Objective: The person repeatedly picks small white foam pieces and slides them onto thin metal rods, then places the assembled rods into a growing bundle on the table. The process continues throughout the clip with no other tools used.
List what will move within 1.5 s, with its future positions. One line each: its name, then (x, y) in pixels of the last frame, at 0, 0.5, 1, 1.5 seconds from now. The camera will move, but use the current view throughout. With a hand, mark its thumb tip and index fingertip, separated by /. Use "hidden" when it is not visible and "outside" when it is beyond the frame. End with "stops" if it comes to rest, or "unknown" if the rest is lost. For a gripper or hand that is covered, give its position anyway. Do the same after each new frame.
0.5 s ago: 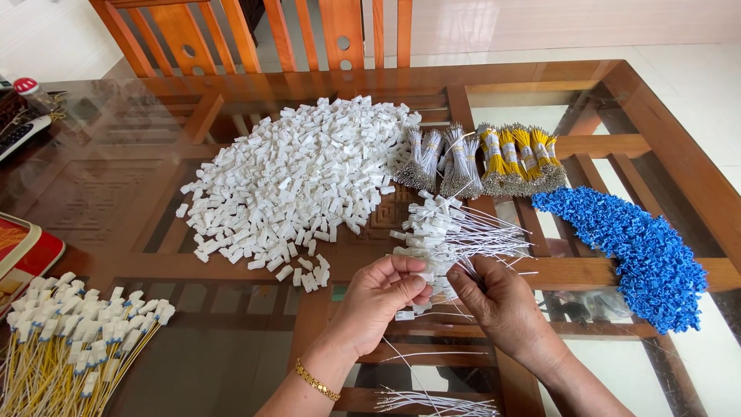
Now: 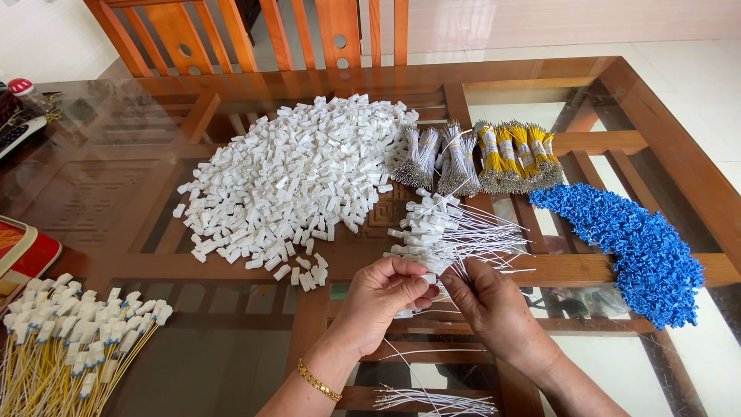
thin white wire rod: (456, 279) (467, 296) hidden hidden
small bunch of thin white wire rods: hidden (498, 245) (496, 300) (454, 316)
left hand: (423, 287)/(423, 275) (419, 273)/(422, 268) (411, 242)/(411, 221) (432, 267)/(469, 258)
right hand: (448, 282)/(453, 292) (484, 249)/(469, 250) (484, 292)/(468, 289) (448, 303)/(440, 323)

